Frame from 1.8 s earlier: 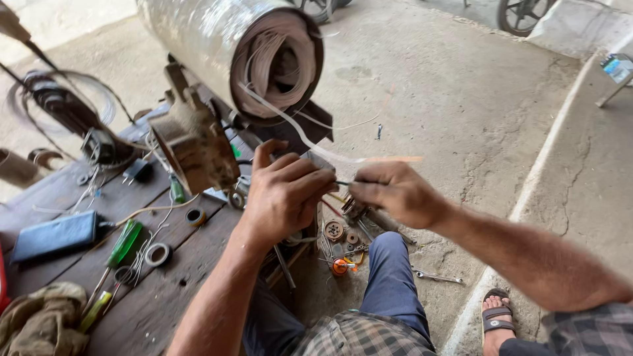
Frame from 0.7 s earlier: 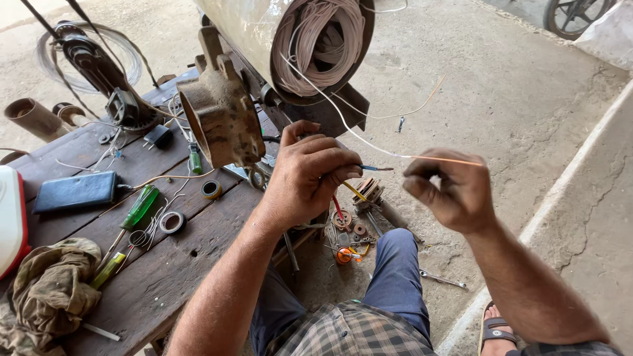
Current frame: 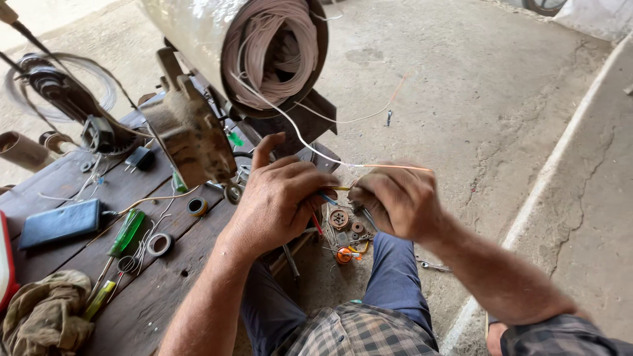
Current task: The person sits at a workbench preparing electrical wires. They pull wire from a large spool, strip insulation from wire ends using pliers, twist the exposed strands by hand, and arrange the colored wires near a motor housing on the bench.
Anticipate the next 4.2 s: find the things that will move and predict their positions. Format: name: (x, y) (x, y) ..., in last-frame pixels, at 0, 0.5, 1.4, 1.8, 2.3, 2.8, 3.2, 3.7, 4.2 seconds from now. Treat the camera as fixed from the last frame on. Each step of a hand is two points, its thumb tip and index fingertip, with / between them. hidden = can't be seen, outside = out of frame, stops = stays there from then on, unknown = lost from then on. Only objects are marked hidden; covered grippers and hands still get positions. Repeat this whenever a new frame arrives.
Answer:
three-core cable with red, yellow and blue wires: (328, 194) (318, 201) (311, 197) (317, 197) (312, 200) (316, 196) (322, 193) (304, 196) (301, 199)
thin white lead wire with copper tip: (361, 119) (361, 119) (361, 119) (361, 119) (361, 119) (361, 119) (361, 119) (361, 119) (327, 154)
left hand: (322, 198)/(334, 183) (320, 198)/(335, 185) (334, 169)/(329, 159) (336, 167)/(328, 166) (336, 170)/(328, 166) (337, 167)/(331, 164) (334, 166)/(330, 159) (332, 181)/(324, 162) (314, 191)/(313, 173)
right hand: (352, 194)/(366, 186) (354, 211)/(368, 182) (338, 225)/(353, 204) (344, 222)/(345, 209) (363, 217)/(350, 227) (328, 225)/(332, 204) (348, 197)/(346, 208) (370, 140)/(388, 110) (356, 186)/(358, 181)

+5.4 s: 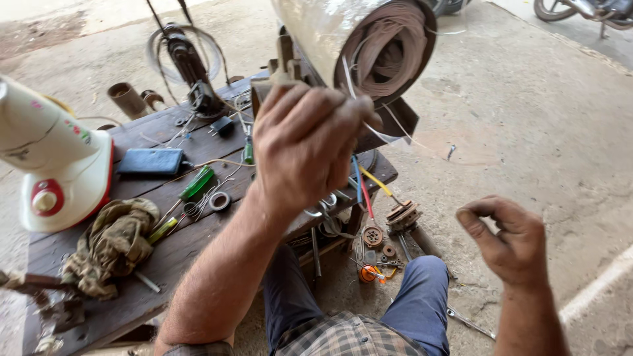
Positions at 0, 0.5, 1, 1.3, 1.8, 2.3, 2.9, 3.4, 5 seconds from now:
thick white lead wire with copper tip: (352, 97) (352, 144) (352, 144) (277, 155) (283, 162) (310, 103) stops
thin white lead wire with copper tip: (410, 138) (410, 138) (410, 138) (410, 138) (410, 138) (362, 137) (384, 160) stops
thin white lead wire with copper tip: (450, 33) (450, 33) (450, 33) (450, 33) (450, 118) (434, 128) stops
left hand: (367, 111)/(374, 100) (135, 262)/(128, 239) (244, 190)/(240, 179) (297, 183)/(295, 166) (290, 189)/(289, 169) (357, 173)/(375, 154) (318, 151)/(311, 127) (297, 137)/(301, 118) (334, 74)/(314, 9)
right hand: (463, 217)/(466, 213) (413, 139)/(420, 110) (393, 167)/(392, 137) (409, 91)/(423, 60) (427, 118)/(447, 118) (567, 279)/(573, 258) (447, 157)/(454, 151) (469, 175)/(467, 180) (376, 137)/(381, 111)

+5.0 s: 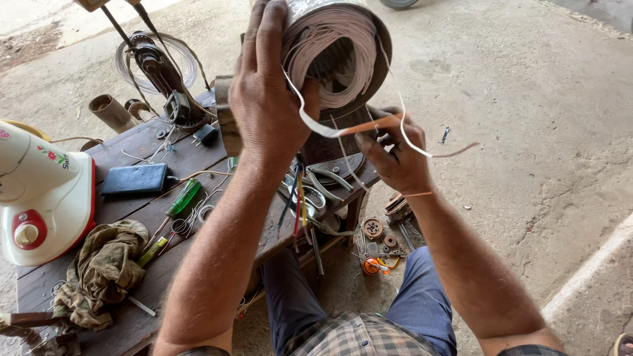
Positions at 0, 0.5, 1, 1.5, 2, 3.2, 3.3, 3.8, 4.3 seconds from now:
thin white lead wire with copper tip: (356, 178) (356, 178) (356, 178) (356, 178) (356, 178) (318, 142) (329, 162) (300, 166) (300, 166)
cylindrical motor housing with wire windings: (328, 44) (342, 64) (322, 41) (322, 41) (314, 43) (322, 39) (322, 39) (322, 40) (320, 33)
left hand: (308, 74)/(274, 8) (349, 42)/(365, 34) (238, 41)/outside (335, 126)/(341, 106) (331, 98)/(324, 76) (359, 186)/(372, 174) (356, 217)/(370, 199) (335, 80)/outside (305, 39)/outside

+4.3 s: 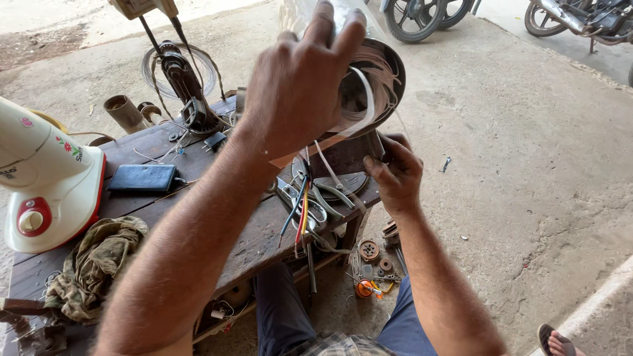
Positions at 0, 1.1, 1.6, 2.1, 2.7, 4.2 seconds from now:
three-core cable with red, yellow and blue wires: (304, 196) (304, 196) (304, 196) (308, 214) (325, 223) (342, 226)
thin white lead wire with copper tip: hidden (406, 175) (387, 187) (374, 180) (372, 175) (378, 183)
cylindrical motor housing with wire windings: (341, 64) (345, 96) stops
left hand: (327, 68)/(355, 14) (318, 175)/(316, 149) (277, 153)/(271, 141) (316, 199)/(328, 190) (347, 218)/(350, 203) (346, 230)/(354, 217)
right hand: (365, 152)/(368, 130) (411, 197)/(404, 187) (385, 220)/(383, 196) (369, 219)/(369, 205) (358, 225)/(364, 223) (356, 233)/(360, 226)

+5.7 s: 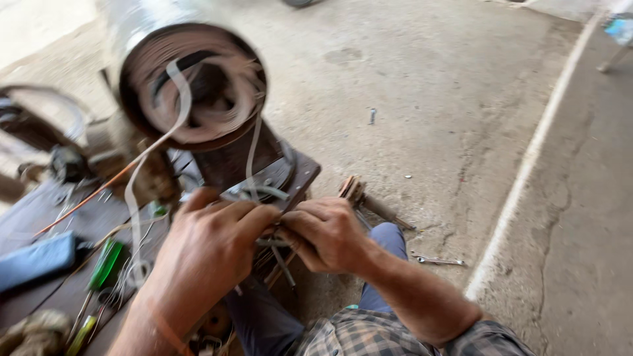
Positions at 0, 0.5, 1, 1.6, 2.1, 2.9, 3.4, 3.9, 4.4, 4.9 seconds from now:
three-core cable with red, yellow and blue wires: (272, 227) (278, 211) stops
left hand: (248, 236)/(272, 211) (252, 231)/(270, 205) (266, 219)/(274, 199) (268, 225)/(273, 201) stops
right hand: (279, 233)/(282, 223) (300, 207)/(286, 213) (292, 217)/(293, 199) (302, 197)/(298, 208) (286, 216)/(292, 197) (290, 211)/(295, 200) (290, 214)/(308, 199) (311, 201)/(297, 209) (292, 213)/(298, 201) (299, 220)/(311, 197)

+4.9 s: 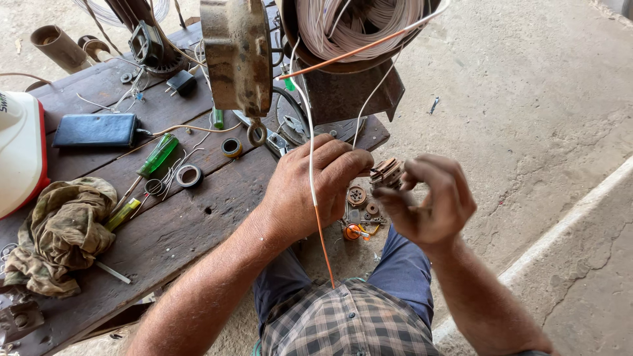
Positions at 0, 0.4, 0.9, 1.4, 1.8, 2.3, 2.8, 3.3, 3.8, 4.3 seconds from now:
three-core cable with red, yellow and blue wires: (370, 169) (370, 169) (371, 169) (369, 171) (370, 170) (371, 170) (371, 171) (322, 178) (337, 184) (355, 178)
grey-handled pliers: hidden hidden hidden hidden hidden hidden hidden (332, 145) (372, 183) (399, 199)
left hand: (345, 178)/(365, 160) (347, 176)/(366, 159) (347, 177)/(365, 159) (346, 177)/(364, 161) (349, 176)/(364, 161) (347, 176)/(364, 160) (348, 178)/(366, 161) (351, 193)/(340, 153) (360, 185)/(362, 171) (360, 184)/(361, 173)
right hand: (385, 186)/(401, 166) (384, 170)/(385, 167) (378, 176)/(398, 161) (403, 173)/(384, 176) (380, 175)/(397, 166) (398, 169)/(386, 169) (385, 172)/(385, 170) (309, 159)/(318, 135) (360, 191)/(350, 175) (389, 224)/(404, 199)

